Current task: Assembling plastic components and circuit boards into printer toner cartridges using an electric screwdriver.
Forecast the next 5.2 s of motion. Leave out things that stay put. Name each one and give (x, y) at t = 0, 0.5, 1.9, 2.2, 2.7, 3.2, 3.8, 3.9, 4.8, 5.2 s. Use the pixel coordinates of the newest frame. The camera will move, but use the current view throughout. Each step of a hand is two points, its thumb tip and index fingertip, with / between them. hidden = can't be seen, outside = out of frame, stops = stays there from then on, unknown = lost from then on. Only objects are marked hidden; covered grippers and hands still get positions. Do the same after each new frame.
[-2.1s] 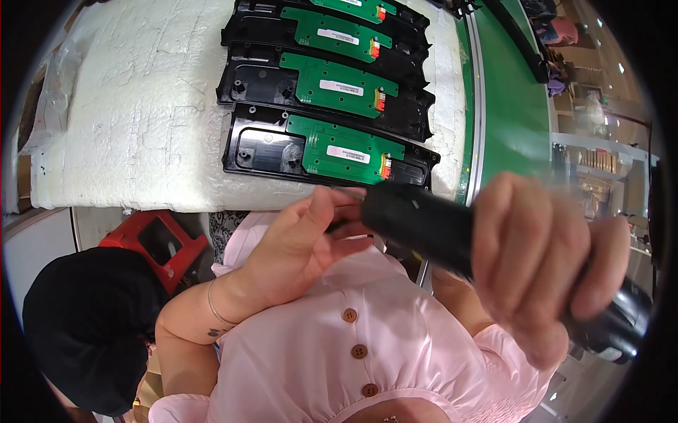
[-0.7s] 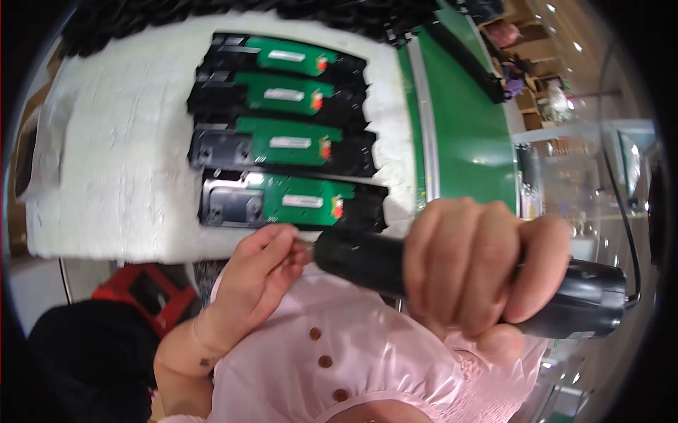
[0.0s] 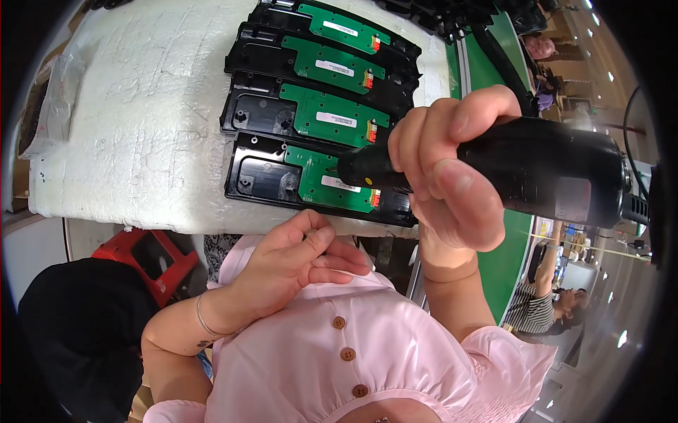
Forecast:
black electric screwdriver: (493, 169) (494, 207) (488, 142) (500, 245) (483, 260) (475, 225) (434, 100) (443, 101) (480, 127) (447, 123)
left hand: (328, 230)/(344, 238) (316, 211)/(328, 213) (329, 223)/(340, 218) (315, 204)/(331, 201) (305, 196)/(323, 202) (305, 188)/(342, 192) (336, 220)/(355, 223) (344, 223)/(359, 223) unknown
right hand: (450, 163)/(464, 107) (483, 225)/(528, 169) (439, 132)/(448, 87) (533, 318)/(591, 265) (527, 360)/(574, 309) (510, 293)/(581, 220) (338, 122)/(340, 40) (312, 112)/(331, 46) (493, 99)/(485, 91) (462, 105)/(461, 93)

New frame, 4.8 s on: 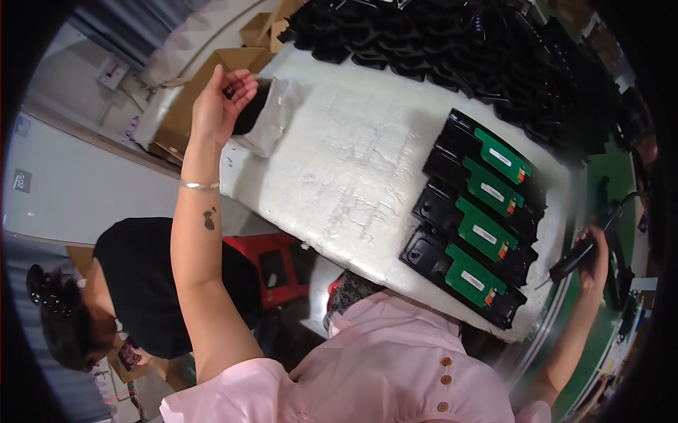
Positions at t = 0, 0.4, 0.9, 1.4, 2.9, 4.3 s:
black electric screwdriver: (581, 252) (559, 245) (580, 222) stops
black panel with green circuit board: (463, 277) (463, 277) (463, 277) (469, 270) (504, 224) hidden
black panel with green circuit board: (484, 190) (484, 190) (484, 190) (484, 190) (493, 150) (556, 368)
left hand: (224, 67)/(253, 74) (213, 60)/(254, 64) (198, 70)/(203, 68) (340, 93)/(348, 80) (474, 162)/(479, 125) (436, 205)/(471, 176)
right hand: (594, 226)/(590, 217) (572, 229)/(575, 218) (502, 312)/(517, 301) (496, 309)/(505, 297) (507, 190)/(520, 142) (565, 381)/(556, 391)

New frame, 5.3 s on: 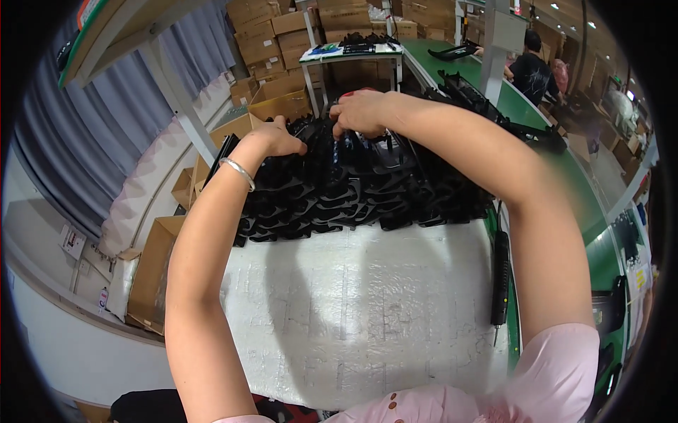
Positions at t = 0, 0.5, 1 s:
bunch of black plastic panels: (300, 137) (288, 125) (386, 301)
bunch of black plastic panels: (347, 148) (333, 141) (401, 373)
left hand: (307, 154)/(279, 124) (287, 153)/(268, 124) (354, 319)/(377, 273)
right hand: (362, 131)/(336, 136) (351, 109)/(334, 112) (410, 359)/(412, 349)

